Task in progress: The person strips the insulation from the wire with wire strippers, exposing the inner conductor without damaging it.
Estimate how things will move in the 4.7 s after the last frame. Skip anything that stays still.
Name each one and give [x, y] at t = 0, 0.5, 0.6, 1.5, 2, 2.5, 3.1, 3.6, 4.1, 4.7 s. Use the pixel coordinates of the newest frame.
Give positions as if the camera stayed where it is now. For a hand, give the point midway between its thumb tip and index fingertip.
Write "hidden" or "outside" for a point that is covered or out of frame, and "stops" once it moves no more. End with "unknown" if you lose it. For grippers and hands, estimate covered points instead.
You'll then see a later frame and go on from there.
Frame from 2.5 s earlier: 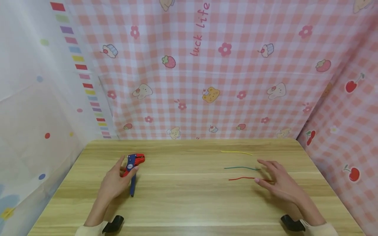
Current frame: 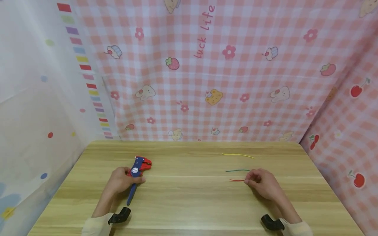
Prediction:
red and blue wire stripper: [135, 172] [135, 167] [136, 167] [145, 163] [150, 164] [153, 165] [157, 167] [160, 168] [164, 167] [169, 166]
red wire: [246, 180] [244, 176] [244, 176] [242, 173] [241, 173] [239, 172] [236, 171] [232, 168] [229, 165] [227, 159]
left hand: [141, 175] [142, 169] [143, 169] [152, 161] [159, 162] [164, 168] [169, 171] [171, 172] [174, 171] [179, 169]
right hand: [242, 177] [241, 174] [241, 174] [239, 172] [238, 171] [235, 170] [233, 169] [229, 167] [226, 163] [224, 159]

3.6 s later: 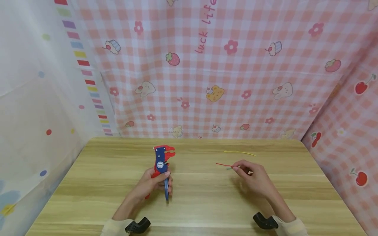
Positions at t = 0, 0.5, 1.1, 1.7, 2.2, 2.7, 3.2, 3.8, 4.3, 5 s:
red and blue wire stripper: [160, 166] [164, 165] [170, 164] [173, 164] [177, 166] [182, 168] [182, 171] [184, 173] stops
red wire: [233, 167] [230, 163] [228, 157] [227, 154] [225, 154] [224, 155] [222, 156] [220, 159] stops
left hand: [171, 170] [174, 169] [180, 167] [183, 169] [187, 171] [191, 173] [193, 178] [195, 180] stops
right hand: [230, 165] [227, 161] [225, 156] [224, 155] [222, 154] [221, 155] [221, 156] [217, 159] stops

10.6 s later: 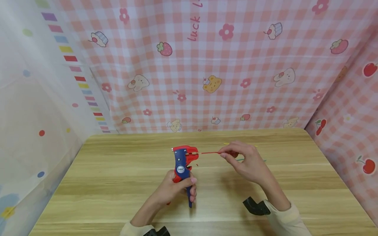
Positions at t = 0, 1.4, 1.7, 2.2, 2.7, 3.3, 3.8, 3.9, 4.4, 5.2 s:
red and blue wire stripper: [181, 170] [173, 165] [171, 164] stops
red wire: [220, 153] [225, 151] [225, 152] [228, 155] [231, 157] [238, 163] [242, 166] [243, 166] [246, 170] [247, 173]
left hand: [194, 179] [186, 172] [185, 170] [184, 169] stops
right hand: [218, 154] [222, 151] [223, 152] [225, 155] [228, 158] [234, 162] [239, 166] [240, 166] [243, 169] [243, 164]

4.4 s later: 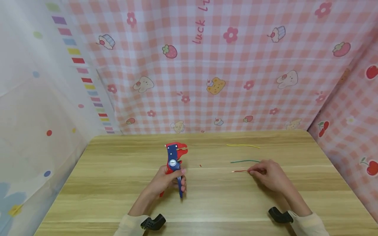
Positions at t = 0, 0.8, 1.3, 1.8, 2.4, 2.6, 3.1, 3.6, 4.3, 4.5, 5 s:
red and blue wire stripper: [172, 164] [172, 164] [173, 165] [175, 165] [175, 165] [176, 166] [177, 166] [177, 166] [179, 166] stops
green wire: [248, 161] [248, 161] [248, 161] [248, 161] [248, 161] [247, 161] [245, 162] [244, 163] [243, 159] [241, 158] [238, 156]
left hand: [185, 168] [184, 170] [185, 170] [186, 170] [187, 171] [188, 171] [189, 172] [189, 172] [191, 172] stops
right hand: [246, 169] [246, 165] [246, 160] [244, 157] [241, 159] [242, 159] [241, 160] [241, 160] [240, 157] [238, 156] [235, 155]

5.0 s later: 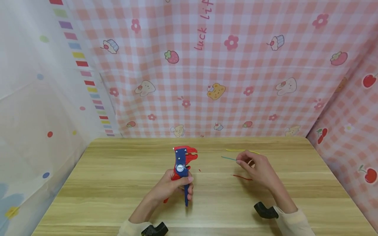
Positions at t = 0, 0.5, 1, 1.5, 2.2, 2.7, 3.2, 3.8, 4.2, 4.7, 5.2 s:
red and blue wire stripper: [180, 170] [181, 171] [183, 173] [185, 174] [187, 176] [189, 178] [189, 179] stops
green wire: [237, 160] [235, 160] [231, 162] [229, 162] [228, 164] [228, 164] [226, 166] stops
left hand: [192, 177] [193, 179] [195, 180] [197, 183] [199, 186] [200, 187] [201, 188] stops
right hand: [234, 159] [232, 159] [228, 160] [227, 162] [226, 163] [226, 163] [224, 165] stops

